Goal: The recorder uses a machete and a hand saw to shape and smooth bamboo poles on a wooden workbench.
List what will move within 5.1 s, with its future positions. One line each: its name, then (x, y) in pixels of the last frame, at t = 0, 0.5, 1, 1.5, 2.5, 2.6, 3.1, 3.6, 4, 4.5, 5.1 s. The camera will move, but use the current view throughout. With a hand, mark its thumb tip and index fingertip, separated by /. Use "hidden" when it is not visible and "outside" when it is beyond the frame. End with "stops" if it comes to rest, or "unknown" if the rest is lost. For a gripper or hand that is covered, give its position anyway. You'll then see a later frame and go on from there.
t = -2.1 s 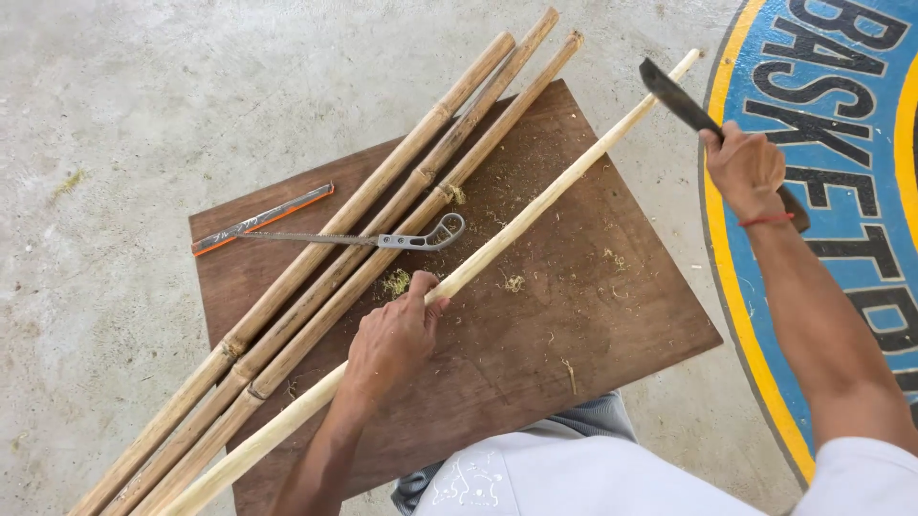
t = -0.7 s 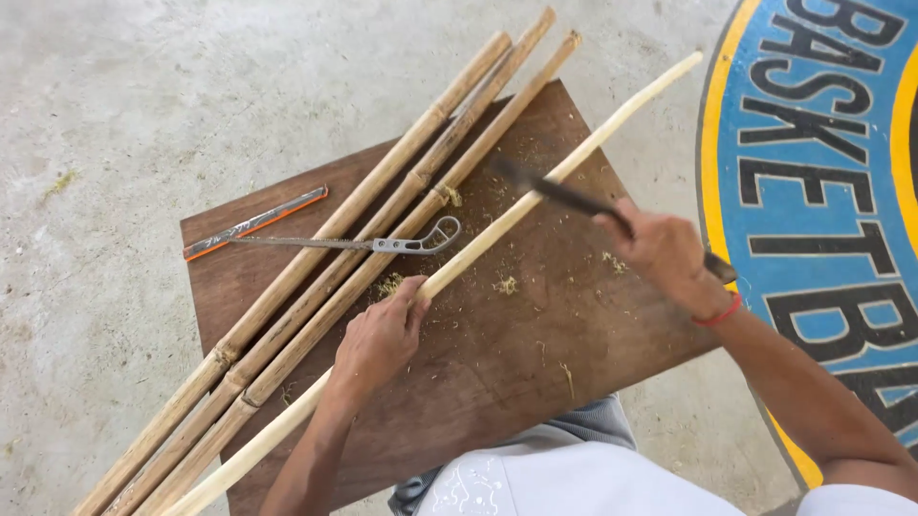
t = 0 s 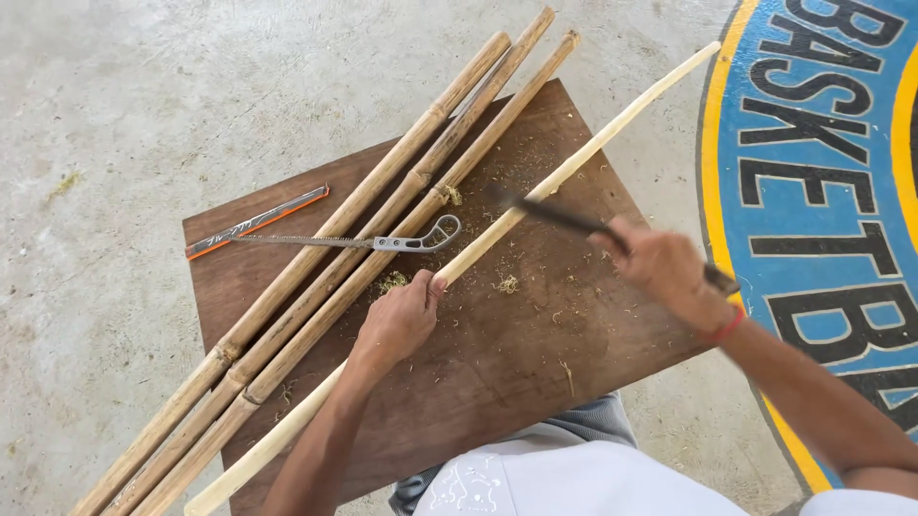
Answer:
dark-bladed machete: (602, 232) (703, 137) (666, 151) (617, 202) (665, 166) (704, 143) (615, 221) (600, 221) (612, 221) (602, 208) (640, 177)
pale shaved bamboo strip: (448, 274) (444, 268) (448, 270) (451, 271) (446, 282) (435, 291) (430, 296) (407, 305) (406, 313) (398, 304) (410, 312)
left hand: (441, 276)/(432, 299) (448, 277)/(426, 269) (450, 280)/(431, 297) (453, 282)/(435, 297) (427, 310)/(410, 328) (410, 320)/(394, 336) (403, 323)/(398, 334) (373, 358)/(353, 374) (360, 368)/(345, 373) (349, 371)/(333, 366) (353, 376)/(336, 366)
right hand: (606, 227)/(626, 227) (692, 152)/(710, 166) (656, 163)/(670, 168) (616, 218)/(639, 226) (655, 179)/(671, 183) (691, 148)/(710, 161) (616, 228)/(634, 227) (606, 222)/(628, 222) (617, 209)/(635, 209) (612, 212)/(629, 211) (631, 179)/(649, 189)

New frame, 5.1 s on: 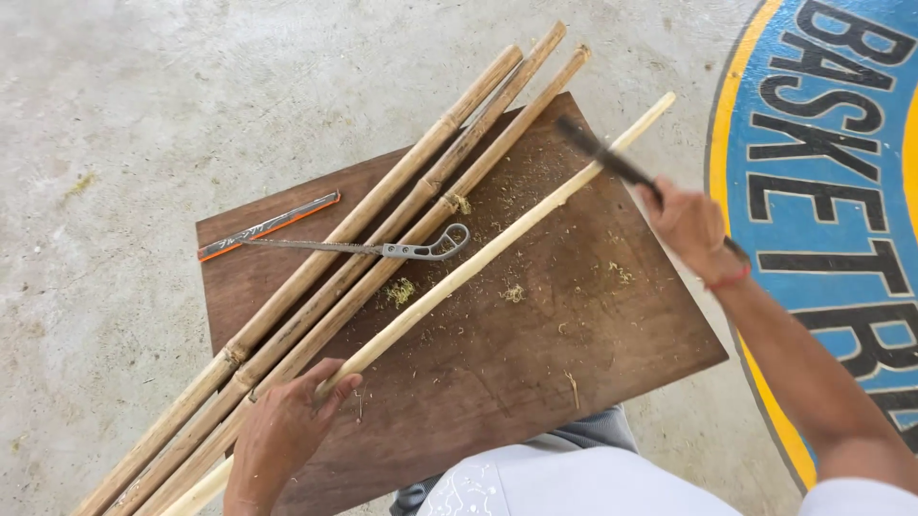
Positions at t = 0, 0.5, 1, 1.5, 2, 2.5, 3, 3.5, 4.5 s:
dark-bladed machete: (643, 182) (655, 169) (618, 192) (636, 171) (655, 145) (692, 143) (650, 199) (610, 223) (714, 148)
pale shaved bamboo strip: (413, 314) (417, 313) (426, 306) (425, 309) (422, 307) (422, 306) (434, 314) (430, 316) (398, 310)
left hand: (355, 377)/(337, 366) (359, 382)/(346, 369) (387, 363)/(374, 359) (383, 364)/(370, 355) (378, 370)/(368, 342) (373, 375)/(356, 354) (390, 372)/(381, 353) (386, 367)/(379, 350) (352, 353)/(342, 331)
right hand: (634, 184)/(652, 193) (647, 174)/(667, 190) (621, 193)/(640, 206) (639, 171)/(656, 186) (652, 157)/(669, 173) (682, 154)/(703, 168) (647, 203)/(666, 209) (615, 219)/(632, 221) (700, 156)/(722, 174)

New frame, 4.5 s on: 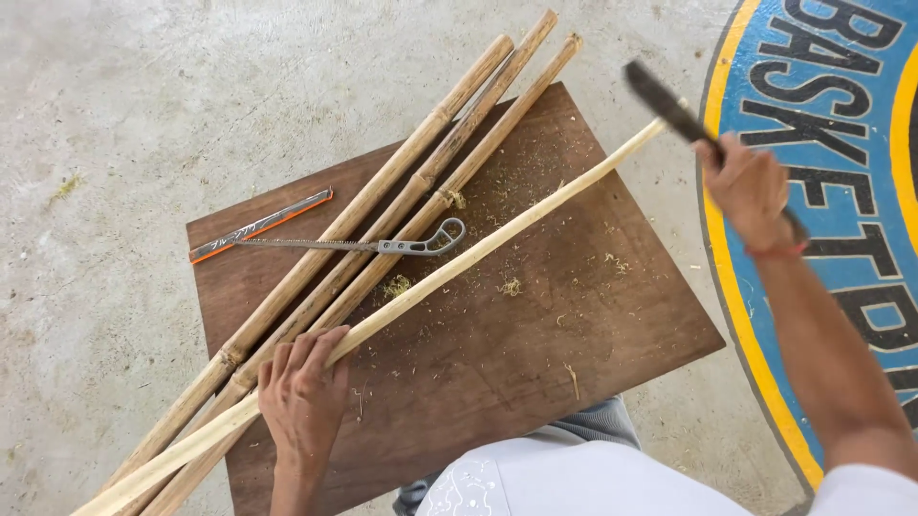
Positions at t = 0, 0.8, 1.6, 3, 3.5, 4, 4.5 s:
dark-bladed machete: (704, 139) (592, 237) (673, 174) (610, 206) (577, 233) (754, 155) (606, 281)
pale shaved bamboo strip: (394, 308) (367, 304) (367, 308) (368, 297) (367, 303) (342, 296) (279, 256)
left hand: (349, 352)/(338, 331) (351, 331)/(342, 309) (378, 316)/(365, 292) (439, 253)/(420, 249) (442, 259)/(422, 251) (316, 325)/(297, 314) (308, 250)/(279, 265)
right hand: (690, 147)/(713, 165) (597, 239)/(619, 240) (661, 184)/(679, 196) (611, 209)/(632, 223) (581, 228)/(605, 241) (739, 166)/(761, 185) (608, 285)/(623, 289)

